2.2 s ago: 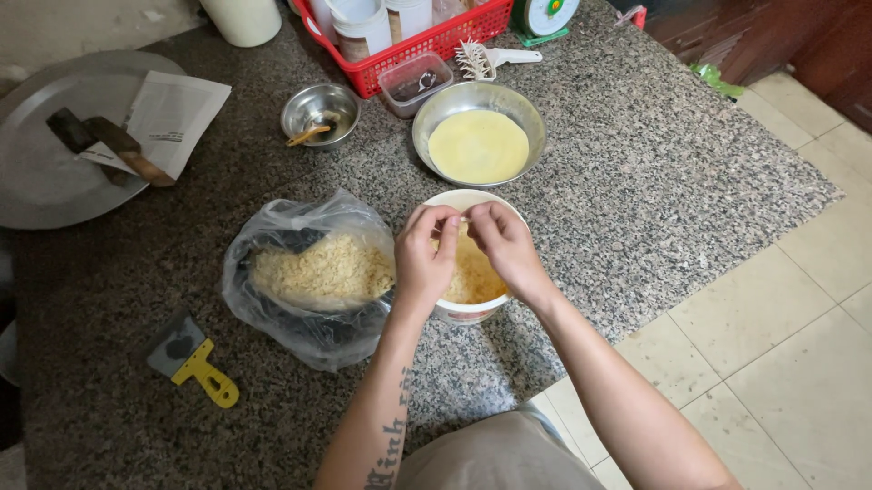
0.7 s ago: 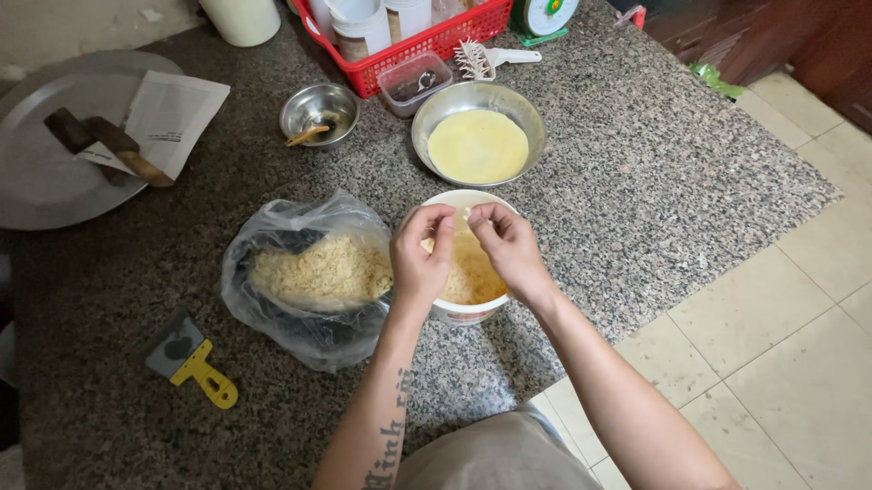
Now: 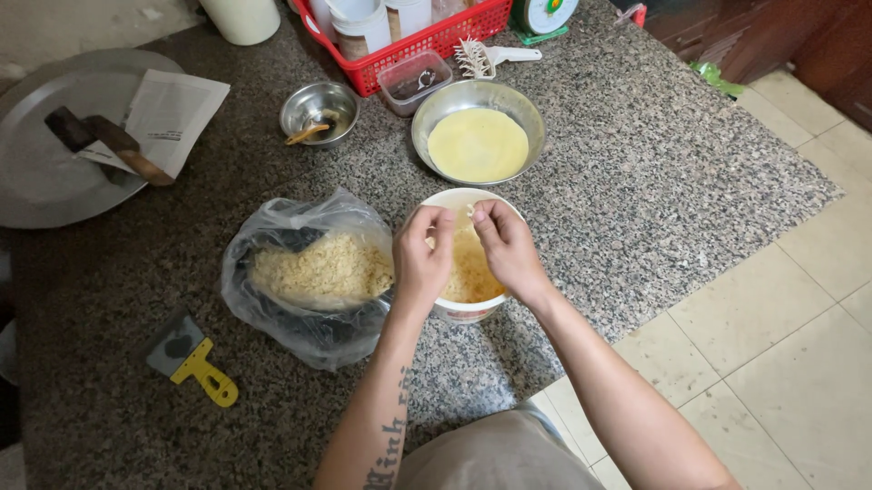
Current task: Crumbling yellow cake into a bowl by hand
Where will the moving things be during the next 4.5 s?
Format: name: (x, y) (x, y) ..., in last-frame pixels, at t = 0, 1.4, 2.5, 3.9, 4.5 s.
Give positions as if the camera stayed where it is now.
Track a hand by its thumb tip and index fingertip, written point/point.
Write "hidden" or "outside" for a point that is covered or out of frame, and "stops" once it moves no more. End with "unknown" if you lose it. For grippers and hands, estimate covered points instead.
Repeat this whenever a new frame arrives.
left hand: (448, 214)/(449, 220) (429, 217)/(433, 219) (447, 218)/(448, 217) (466, 222)/(461, 215) (456, 218)/(456, 231)
right hand: (478, 211)/(470, 220) (484, 209)/(477, 217) (472, 217)/(469, 218) (480, 223)/(475, 187) (483, 221)/(477, 191)

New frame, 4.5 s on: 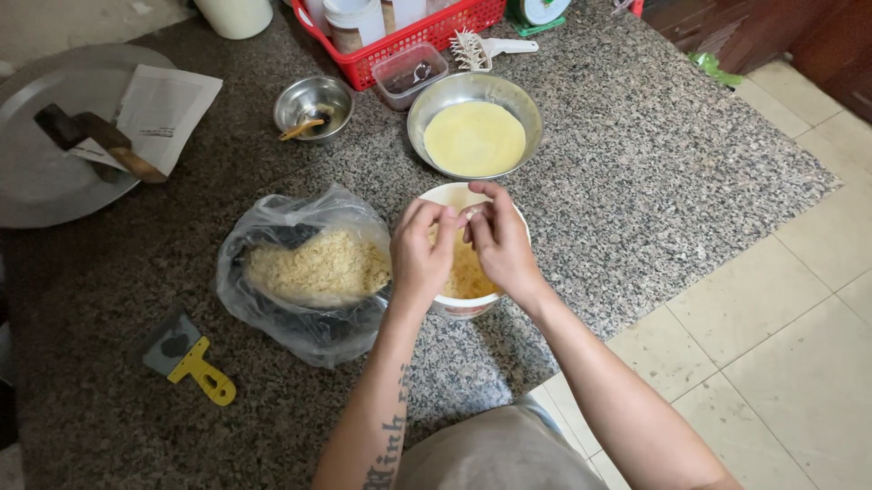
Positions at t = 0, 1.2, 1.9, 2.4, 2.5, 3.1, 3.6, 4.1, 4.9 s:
left hand: (451, 212)/(451, 225) (464, 214)/(462, 206) (435, 213)/(439, 213) (448, 213)/(451, 213) (448, 215)/(452, 213) (430, 207)/(434, 208) (440, 206)/(444, 208) (456, 212)/(455, 217) (442, 210)/(443, 213)
right hand: (478, 215)/(471, 185) (473, 215)/(470, 186) (480, 209)/(477, 186) (482, 211)/(465, 204) (465, 212)/(454, 207) (474, 209)/(468, 211) stops

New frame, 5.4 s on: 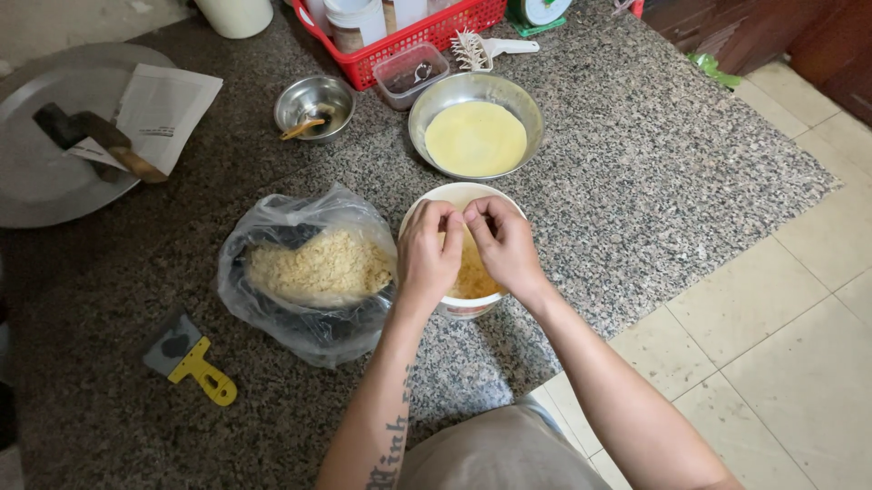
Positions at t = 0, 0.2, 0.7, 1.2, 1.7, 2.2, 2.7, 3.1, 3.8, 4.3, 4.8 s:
left hand: (457, 213)/(455, 217) (441, 208)/(442, 210) (453, 212)/(454, 216) (462, 216)/(457, 212) (447, 207)/(450, 208) (439, 208)/(443, 210) (457, 216)/(453, 221) (453, 215)/(451, 218) (448, 209)/(448, 211) (456, 211)/(457, 214) (456, 214)/(454, 217)
right hand: (465, 211)/(466, 216) (482, 201)/(475, 211) (469, 209)/(467, 213) (471, 212)/(460, 199) (484, 205)/(470, 197) (473, 207)/(467, 212) (463, 213)/(463, 219) (474, 209)/(469, 215) (477, 204)/(472, 210) (475, 207)/(470, 214) (467, 212)/(466, 213)

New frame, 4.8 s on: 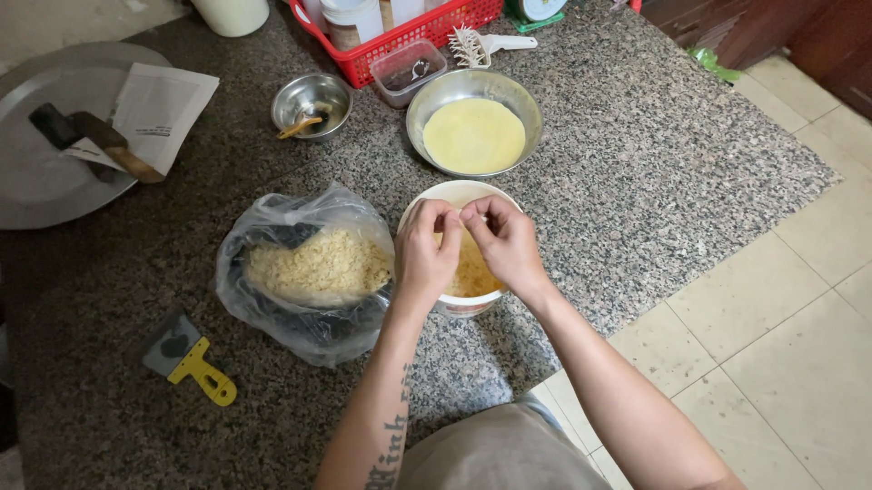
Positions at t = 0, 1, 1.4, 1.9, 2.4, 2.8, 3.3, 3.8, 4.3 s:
small piece of pale yellow cake: (461, 211) (480, 214) (465, 213) (460, 211) (461, 207) (470, 206) (460, 212) stops
left hand: (453, 214)/(452, 217) (444, 213)/(442, 220) (461, 215)/(461, 212) (453, 212)/(452, 214) (459, 213)/(455, 215) (430, 210)/(433, 214) (451, 213)/(449, 218) stops
right hand: (464, 211)/(463, 213) (468, 215)/(472, 201) (472, 216)/(466, 193) (465, 214)/(461, 212) (471, 207)/(464, 212) (478, 202)/(469, 208) (470, 208)/(465, 213) stops

